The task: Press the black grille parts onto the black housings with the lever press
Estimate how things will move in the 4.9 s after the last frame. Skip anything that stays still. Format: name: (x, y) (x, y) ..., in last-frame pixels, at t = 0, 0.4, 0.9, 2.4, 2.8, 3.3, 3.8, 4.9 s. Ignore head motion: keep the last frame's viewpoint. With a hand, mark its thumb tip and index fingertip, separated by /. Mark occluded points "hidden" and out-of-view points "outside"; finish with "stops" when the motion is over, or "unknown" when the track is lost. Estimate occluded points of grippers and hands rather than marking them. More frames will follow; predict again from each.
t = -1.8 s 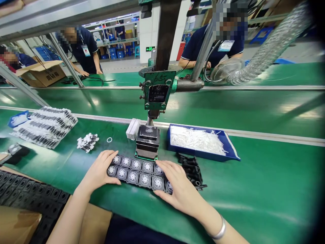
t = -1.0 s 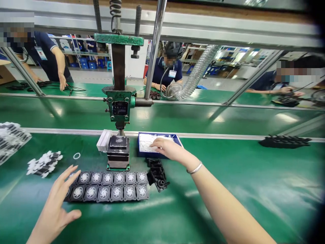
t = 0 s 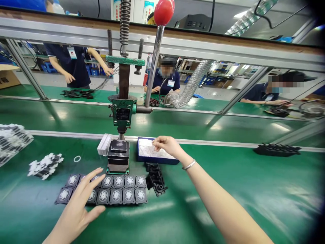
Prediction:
small bunch of white pins: (154, 146) (133, 193) (137, 200) (137, 207) (139, 211) (124, 201) (132, 208) (116, 203)
left hand: (102, 201)/(104, 176) (138, 197)/(141, 190) (138, 203)/(140, 217) (138, 209)/(146, 222) (139, 211)/(142, 232) (126, 201)/(130, 208) (132, 209)/(135, 217) (115, 204)/(118, 207)
right hand: (152, 141)/(154, 145) (137, 186)/(138, 191) (143, 189)/(144, 190) (142, 208)/(147, 214) (143, 212)/(147, 219) (149, 190)/(144, 189) (140, 204)/(142, 188) (131, 191)/(129, 192)

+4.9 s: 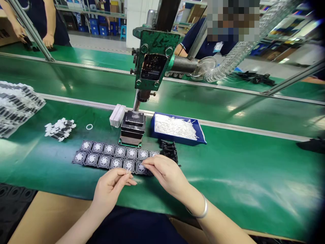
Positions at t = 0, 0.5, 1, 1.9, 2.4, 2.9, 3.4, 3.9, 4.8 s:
small bunch of white pins: (128, 173) (134, 178) (108, 159) hidden hidden hidden hidden hidden hidden
small bunch of white pins: hidden hidden hidden hidden hidden hidden hidden (156, 124) (148, 151)
left hand: (128, 174)/(130, 177) (135, 181)/(139, 185) (108, 164)/(108, 156) (116, 163)/(120, 161) (115, 166)/(117, 158) (112, 168)/(117, 161) (113, 170)/(119, 162) (113, 171)/(118, 165) (132, 171)/(134, 156)
right hand: (145, 165)/(143, 166) (137, 179)/(139, 180) (130, 162)/(128, 162) (122, 173)/(128, 162) (176, 125)/(177, 127) (166, 127)/(167, 124) (162, 127)/(160, 121) (156, 123)/(154, 124) (152, 140)/(154, 143)

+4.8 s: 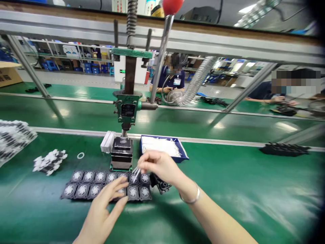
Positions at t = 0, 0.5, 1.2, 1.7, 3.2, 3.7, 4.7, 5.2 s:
small bunch of white pins: (136, 172) (113, 204) (84, 196) (85, 201) (62, 197) (54, 193) hidden hidden
left hand: (124, 195)/(125, 179) (116, 206)/(122, 214) (86, 198)/(93, 198) (86, 200)/(98, 203) (62, 195)/(75, 194) (55, 197)/(63, 192) (68, 188)/(67, 181) (69, 189)/(70, 180)
right hand: (139, 161)/(141, 164) (111, 192)/(113, 201) (99, 176)/(102, 171) (82, 194)/(92, 198) (73, 170)/(77, 173) (76, 172)/(76, 174) (132, 157)/(135, 160) (150, 140)/(150, 141)

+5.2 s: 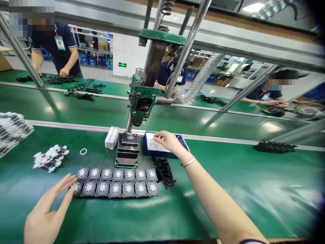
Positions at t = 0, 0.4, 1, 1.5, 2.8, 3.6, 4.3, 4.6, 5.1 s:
right hand: (155, 137)/(154, 138) (152, 131)/(151, 133) (91, 184)/(92, 186) (83, 186)/(85, 187) (154, 141)/(155, 144) (101, 183)/(101, 184) (91, 174)/(94, 172) (98, 164)/(99, 159) (117, 162)/(114, 160)

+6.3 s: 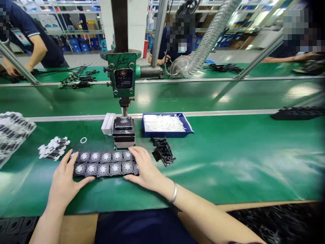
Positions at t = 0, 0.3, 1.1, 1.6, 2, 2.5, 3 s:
black square housing with white impeller: (138, 168) (140, 167) (146, 176) (154, 185) (152, 186) stops
black plastic cover with nozzle: (158, 155) (161, 154) (162, 180) (168, 182) (158, 183) (155, 185) (154, 184)
left hand: (92, 173)/(78, 151) (108, 178)/(95, 157) (148, 183)/(148, 167) (157, 193)/(149, 169) stops
right hand: (126, 177)/(130, 149) (156, 153)/(160, 147) (165, 184)/(160, 177) (169, 185)/(167, 181) (158, 188)/(161, 184) (156, 190)/(156, 185) (155, 190)/(154, 184)

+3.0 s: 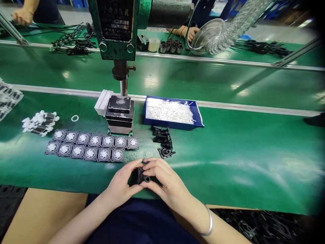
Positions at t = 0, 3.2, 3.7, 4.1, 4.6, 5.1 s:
black square housing with white impeller: (140, 177) (119, 103) (120, 104) (120, 103) (119, 110) (164, 164)
black plastic cover with nozzle: (144, 176) (119, 93) (121, 95) (122, 95) (120, 100) (169, 161)
left hand: (144, 183)/(141, 161) (125, 105)/(117, 91) (127, 104)/(120, 91) (128, 103)/(122, 90) (127, 111)/(120, 96) (163, 162)/(163, 148)

